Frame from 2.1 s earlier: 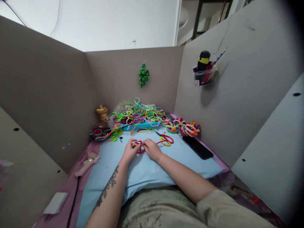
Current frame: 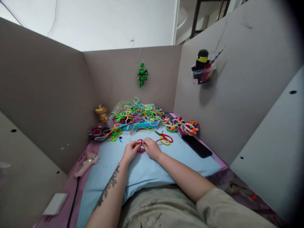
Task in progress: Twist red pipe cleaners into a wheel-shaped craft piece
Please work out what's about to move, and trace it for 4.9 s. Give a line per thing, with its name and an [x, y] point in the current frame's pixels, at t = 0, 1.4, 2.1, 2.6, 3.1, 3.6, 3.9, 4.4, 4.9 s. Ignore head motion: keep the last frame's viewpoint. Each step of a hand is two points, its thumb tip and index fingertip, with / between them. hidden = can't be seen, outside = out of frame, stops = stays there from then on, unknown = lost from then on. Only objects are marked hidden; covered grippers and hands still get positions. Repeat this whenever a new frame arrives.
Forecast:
red pipe cleaner wheel: [141, 146] [129, 140] [142, 143] [142, 143] [142, 140] [138, 135] [133, 136] [142, 139] [143, 141]
left hand: [140, 145]/[141, 144] [129, 139]/[127, 138] [141, 144]/[140, 142] [141, 144]/[140, 142] [142, 145]/[143, 143] [137, 134]/[135, 133] [131, 135]/[130, 134] [142, 139]/[140, 137] [143, 140]/[142, 137]
right hand: [144, 144]/[142, 146] [156, 136]/[155, 137] [145, 140]/[148, 144] [142, 146]/[141, 145] [144, 146]/[143, 143] [143, 144]/[142, 143] [142, 166]/[140, 162] [147, 138]/[146, 137] [146, 139]/[144, 139]

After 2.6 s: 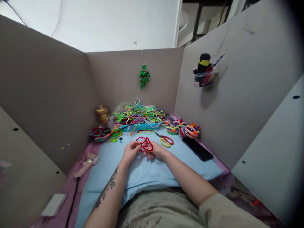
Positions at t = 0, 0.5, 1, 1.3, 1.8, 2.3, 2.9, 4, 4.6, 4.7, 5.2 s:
red pipe cleaner wheel: [143, 144] [142, 141] [139, 136] [134, 138] [143, 140] [144, 142] [144, 142] [136, 137] [131, 137] [133, 138] [141, 140]
left hand: [141, 146]/[141, 144] [142, 146]/[143, 144] [138, 135]/[135, 134] [132, 136]/[130, 135] [142, 140]/[141, 138] [144, 142]/[143, 139] [144, 142]/[143, 139] [135, 137]/[133, 136] [131, 137]/[129, 136] [133, 137]/[131, 137] [140, 139]/[138, 137]
right hand: [143, 148]/[142, 146] [144, 147]/[143, 144] [144, 146]/[143, 144] [142, 168]/[140, 164] [147, 139]/[146, 139] [146, 141]/[144, 140] [145, 142]/[143, 142] [144, 151]/[137, 147] [135, 158]/[132, 161] [137, 154]/[132, 153] [145, 144]/[140, 143]

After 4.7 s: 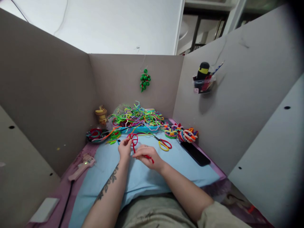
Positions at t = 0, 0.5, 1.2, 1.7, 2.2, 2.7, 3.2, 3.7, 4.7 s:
red pipe cleaner wheel: [133, 140] [140, 143] [144, 146] [144, 145] [142, 143] stops
left hand: [132, 140]/[130, 139] [139, 142]/[137, 139] [144, 147]/[144, 145] [140, 143]/[139, 140] [141, 142]/[139, 138] stops
right hand: [136, 157]/[131, 156] [144, 147]/[139, 146] [145, 143]/[147, 145] [146, 141]/[145, 144] [144, 142]/[145, 144] [144, 142]/[145, 144] [144, 142]/[145, 144] [143, 143]/[144, 145] [148, 140]/[148, 142]

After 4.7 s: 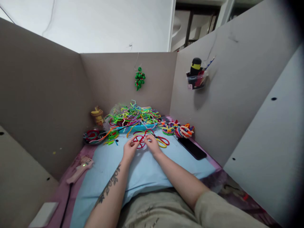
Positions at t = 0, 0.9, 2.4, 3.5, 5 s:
red pipe cleaner wheel: [139, 142] [138, 143] [140, 144] [138, 140] [133, 139]
left hand: [140, 142]/[136, 136] [140, 142]/[135, 136] [140, 142]/[136, 137] [138, 140]/[134, 136] [131, 138]/[127, 137]
right hand: [145, 139]/[146, 141] [153, 133]/[152, 134] [143, 142]/[144, 144] [141, 145]/[142, 147] [131, 175]/[133, 176]

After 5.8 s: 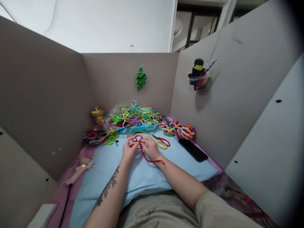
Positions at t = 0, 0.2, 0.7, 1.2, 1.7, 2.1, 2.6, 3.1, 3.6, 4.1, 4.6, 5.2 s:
red pipe cleaner wheel: [138, 142] [137, 142] [140, 143] [134, 141] [131, 142] [134, 140] [137, 140] [141, 146] [142, 141] [139, 143] stops
left hand: [139, 142]/[134, 139] [139, 143]/[134, 139] [140, 144]/[136, 139] [133, 140]/[129, 138] [133, 141]/[127, 138] [134, 140]/[128, 137] [137, 142]/[131, 138] [142, 145]/[137, 138] [140, 143]/[138, 139] [140, 142]/[136, 138] stops
right hand: [141, 142]/[139, 143] [140, 143]/[138, 143] [141, 143]/[140, 145] [139, 149]/[136, 148] [139, 150]/[135, 150] [141, 143]/[140, 134] [140, 148]/[135, 146] [141, 143]/[143, 146] [143, 140]/[144, 143] [141, 143]/[141, 144] [142, 141]/[143, 143] [151, 138]/[152, 132]

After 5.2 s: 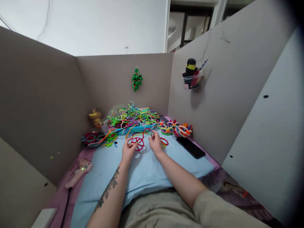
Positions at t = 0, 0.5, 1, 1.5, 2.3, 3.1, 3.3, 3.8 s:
right hand: [150, 138]/[151, 132] [152, 136]/[150, 136] [152, 136]/[151, 137] [146, 139]/[146, 141] [148, 137]/[149, 138] [145, 140]/[147, 140] [144, 142]/[145, 142] [140, 148]/[138, 144]

